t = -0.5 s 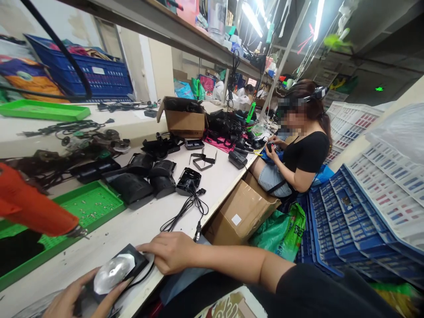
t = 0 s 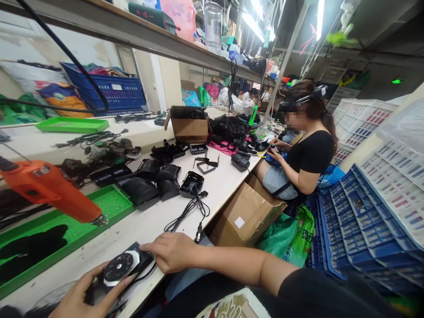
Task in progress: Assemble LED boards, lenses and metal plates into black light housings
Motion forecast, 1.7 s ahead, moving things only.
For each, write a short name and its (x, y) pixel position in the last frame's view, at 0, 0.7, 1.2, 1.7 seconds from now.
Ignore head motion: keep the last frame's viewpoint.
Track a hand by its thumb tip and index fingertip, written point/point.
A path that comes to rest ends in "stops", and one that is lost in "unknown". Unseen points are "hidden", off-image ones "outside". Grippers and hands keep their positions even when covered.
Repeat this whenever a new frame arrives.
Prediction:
black perforated disc: hidden (123, 264) (117, 271) (117, 271)
black housing half with lens: hidden hidden outside (68, 296)
right hand: (153, 257)/(141, 248) (143, 269)/(137, 254) (153, 258)/(141, 250) (147, 260)/(138, 252)

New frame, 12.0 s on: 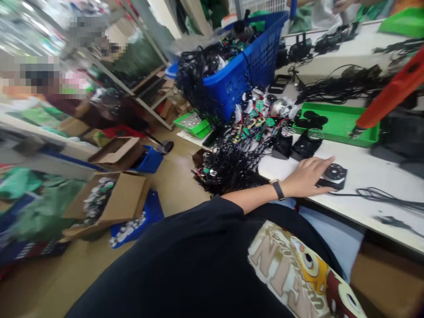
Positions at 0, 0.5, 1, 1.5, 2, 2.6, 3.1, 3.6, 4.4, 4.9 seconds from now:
orange electric screwdriver: (394, 91) (394, 91) (394, 91) (394, 91) (399, 98) outside outside outside (400, 128) (393, 128)
round LED module with power cord: (335, 174) (335, 174) (332, 168) (329, 166) (326, 169) (330, 169) stops
left hand: (335, 188)/(334, 158) (330, 187)/(333, 157) (330, 180)/(328, 151) (329, 180)/(329, 151) (324, 178)/(326, 155) (327, 178)/(328, 155) (333, 179)/(335, 152) (334, 177)/(336, 158) stops

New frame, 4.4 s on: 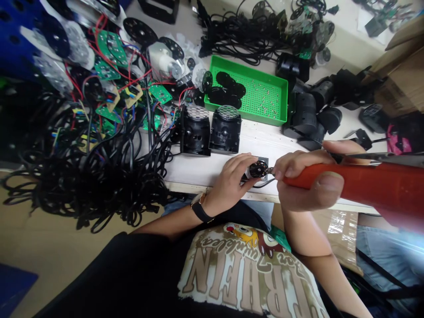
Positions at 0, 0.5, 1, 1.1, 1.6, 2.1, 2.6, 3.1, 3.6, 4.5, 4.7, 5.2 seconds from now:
orange electric screwdriver: (364, 185) (362, 190) (404, 190) (410, 190) outside (353, 69) (338, 62) stops
black perforated disc: (258, 169) (259, 169) (258, 168) (259, 167) (258, 166) (242, 118) (251, 107) stops
left hand: (259, 179)/(260, 160) (260, 179)/(260, 161) (261, 179)/(260, 162) (261, 179)/(259, 162) (263, 178)/(260, 158) (252, 136)/(249, 112) (253, 136)/(258, 113) (258, 180)/(259, 157) (257, 178)/(260, 158) (264, 184)/(265, 167) (265, 178)/(260, 166) (262, 195)/(254, 167)
right hand: (326, 178)/(307, 158) (331, 182)/(322, 162) unknown

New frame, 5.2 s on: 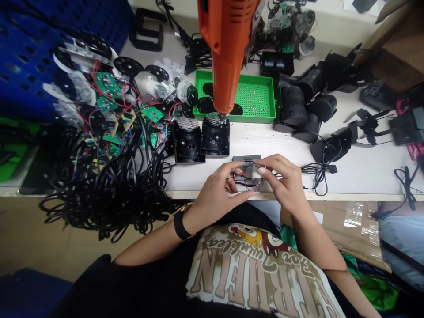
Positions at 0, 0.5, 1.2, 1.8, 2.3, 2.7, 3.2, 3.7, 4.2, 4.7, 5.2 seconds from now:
orange electric screwdriver: (227, 46) (227, 46) (227, 46) (227, 46) (227, 46) (227, 46) (227, 46) (343, 88) (366, 108) (361, 116) (351, 65)
left hand: (254, 193)/(245, 167) (252, 194)/(250, 181) (240, 185)/(239, 181) (245, 178)/(243, 158) (248, 196)/(247, 191) (241, 185)/(245, 181) (247, 175)/(247, 157) (246, 168)/(241, 155) (246, 149)/(245, 152) (249, 142)/(262, 137) (245, 179)/(247, 163)
right hand: (259, 169)/(253, 163) (240, 161)/(242, 164) (240, 166)/(240, 172) (250, 180)/(248, 159) (254, 167)/(243, 161) (251, 167)/(240, 163) (277, 118)/(312, 88) (273, 108)/(272, 90) (303, 128)/(305, 115) (296, 134)/(299, 125) (365, 87)/(297, 96)

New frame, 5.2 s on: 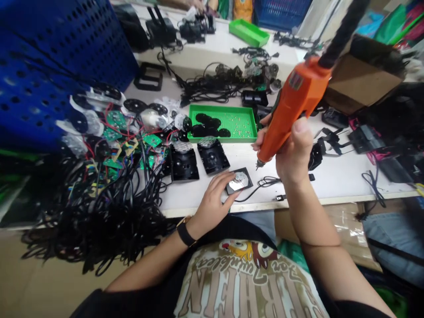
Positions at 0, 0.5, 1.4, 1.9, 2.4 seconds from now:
orange electric screwdriver: (290, 108) (314, 152) (296, 158) (305, 143) (304, 138)
left hand: (237, 192)/(237, 177) (239, 185)/(240, 173) stops
right hand: (296, 121)/(265, 125) (250, 158)/(259, 153) (249, 155)/(257, 155) (250, 151)/(256, 143) (246, 148)/(250, 153)

